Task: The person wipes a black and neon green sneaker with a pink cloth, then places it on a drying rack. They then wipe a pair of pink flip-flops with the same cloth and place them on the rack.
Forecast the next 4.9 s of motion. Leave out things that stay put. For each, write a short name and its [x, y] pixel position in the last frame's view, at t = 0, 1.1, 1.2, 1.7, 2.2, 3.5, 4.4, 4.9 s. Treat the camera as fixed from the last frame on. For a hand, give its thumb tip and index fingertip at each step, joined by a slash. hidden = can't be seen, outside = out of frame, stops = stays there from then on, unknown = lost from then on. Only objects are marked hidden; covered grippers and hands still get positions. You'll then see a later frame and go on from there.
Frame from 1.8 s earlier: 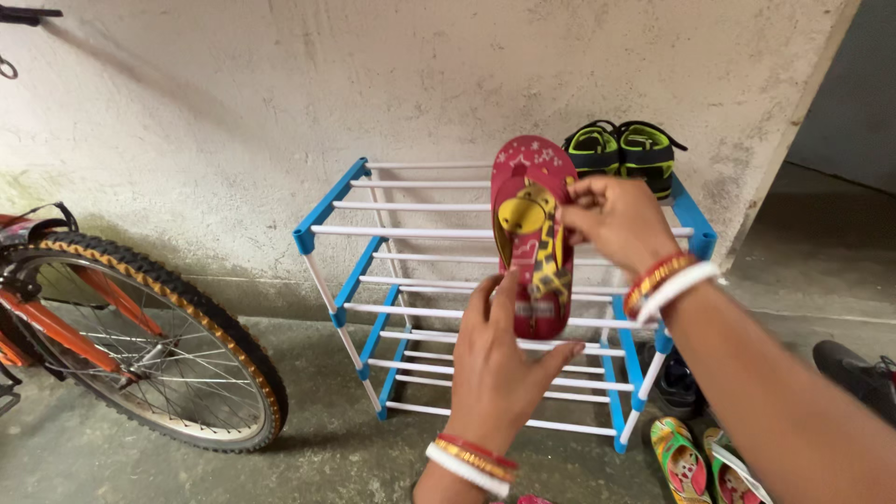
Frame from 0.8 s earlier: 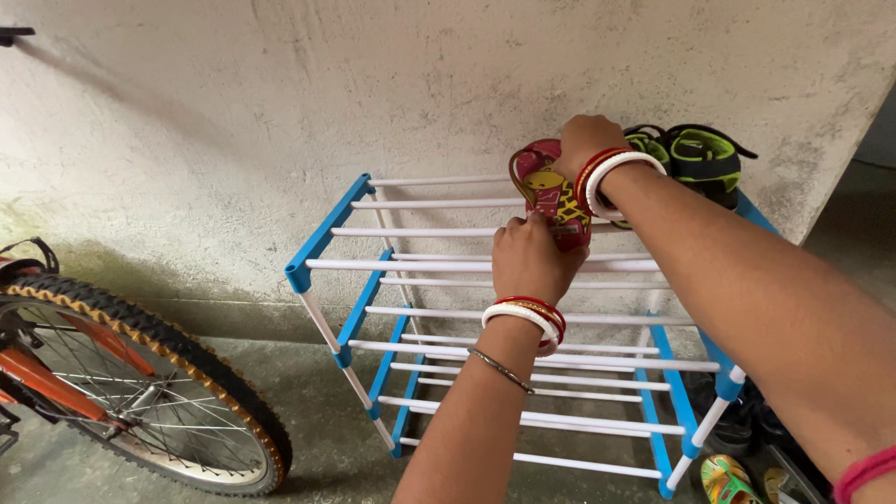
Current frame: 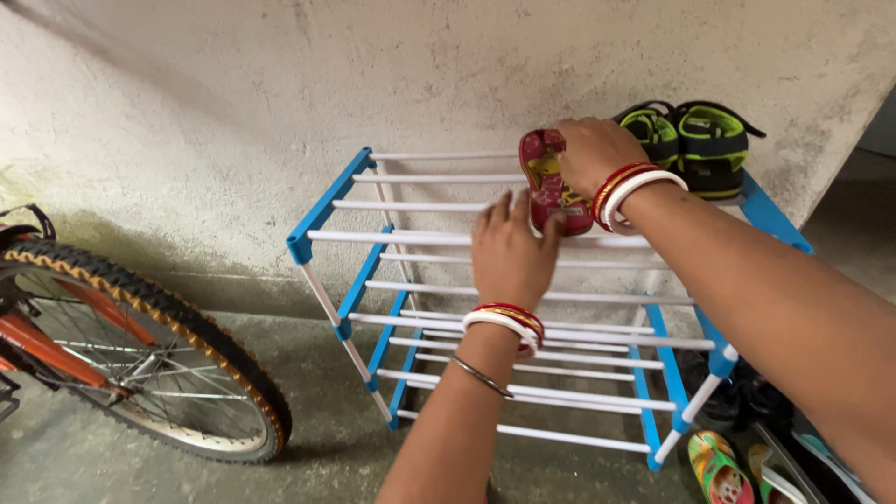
pink giraffe flip-flop: [554, 182] [557, 222] [557, 222] hidden hidden hidden hidden hidden
left hand: [560, 218]/[523, 189] [433, 414]/[394, 380] [443, 433]/[407, 400] [451, 500]/[423, 486] outside outside outside outside
right hand: [565, 156]/[567, 146] [492, 403]/[496, 340] [490, 421]/[495, 362] outside/[475, 458] outside outside outside outside

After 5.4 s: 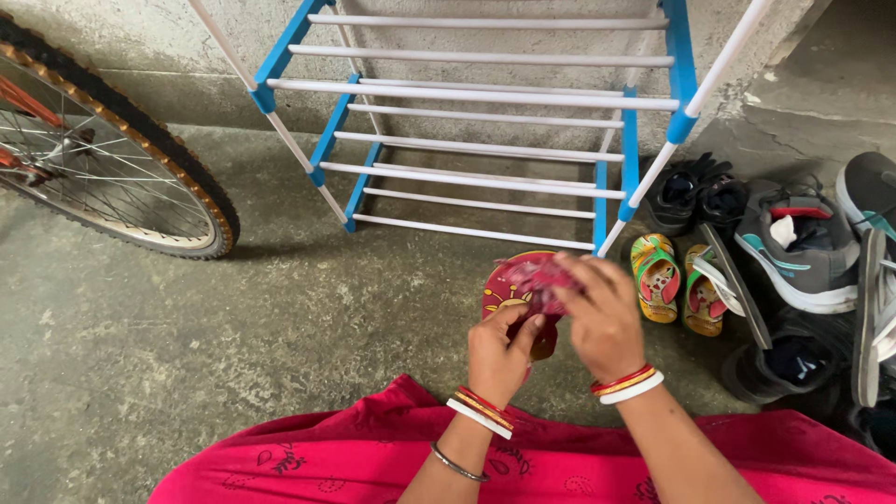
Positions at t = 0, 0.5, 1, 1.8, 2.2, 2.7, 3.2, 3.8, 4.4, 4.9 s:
pink giraffe flip-flop: [518, 305] [520, 308] [499, 299] [508, 300] [488, 297] [491, 296] [481, 308] [485, 307] [487, 312] [502, 322]
pink cloth: [546, 281] [555, 275] [521, 294] [579, 270] [474, 325] [510, 312] [584, 280] [560, 281] [535, 319] [521, 281]
left hand: [536, 318]/[531, 309] [534, 307]/[529, 302] [499, 297]/[505, 283] [453, 293]/[503, 281] [407, 299]/[465, 281] [406, 294]/[461, 274] [439, 298]/[465, 292] [447, 305]/[458, 306] [454, 306]/[466, 309] [503, 319]/[514, 320]
right hand: [576, 298]/[556, 287] [588, 292]/[573, 270] [570, 318]/[540, 292] [603, 296]/[582, 256] [523, 343]/[490, 321] [525, 339]/[501, 312] [609, 313]/[591, 276] [594, 317]/[571, 281] [565, 332]/[534, 318] [549, 321]/[529, 285]

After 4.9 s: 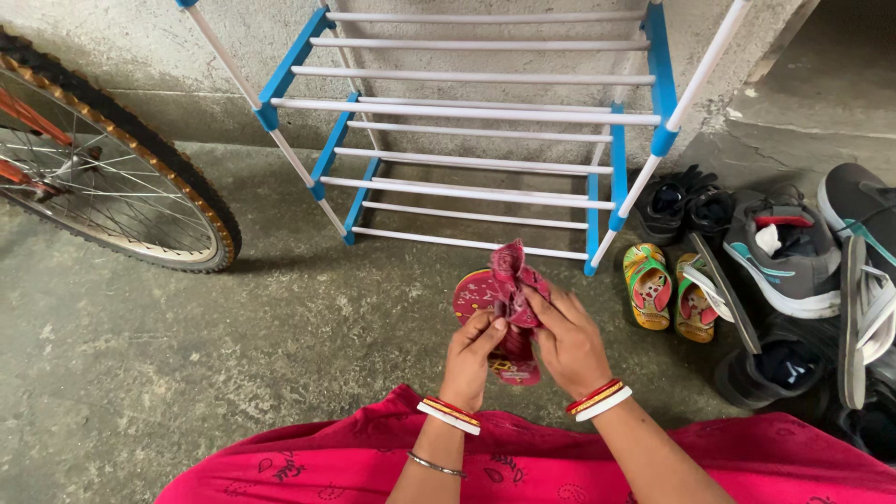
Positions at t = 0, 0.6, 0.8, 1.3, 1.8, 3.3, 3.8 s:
pink giraffe flip-flop: [497, 325] [495, 331] [489, 312] [475, 317] [500, 318] [552, 328] [580, 303]
pink cloth: [515, 284] [515, 300] [527, 307] [469, 309] [528, 322] [568, 263] [546, 300]
left hand: [499, 322]/[509, 323] [505, 331]/[510, 330] [484, 316]/[493, 319] [484, 319]/[497, 311] [519, 344]/[522, 326] [550, 267]/[550, 239] [534, 315]/[539, 286]
right hand: [542, 323]/[523, 288] [542, 325]/[516, 304] [556, 330]/[531, 307] [496, 368]/[484, 329] [535, 321]/[525, 311] [572, 294]/[561, 297] [613, 271]/[607, 280]

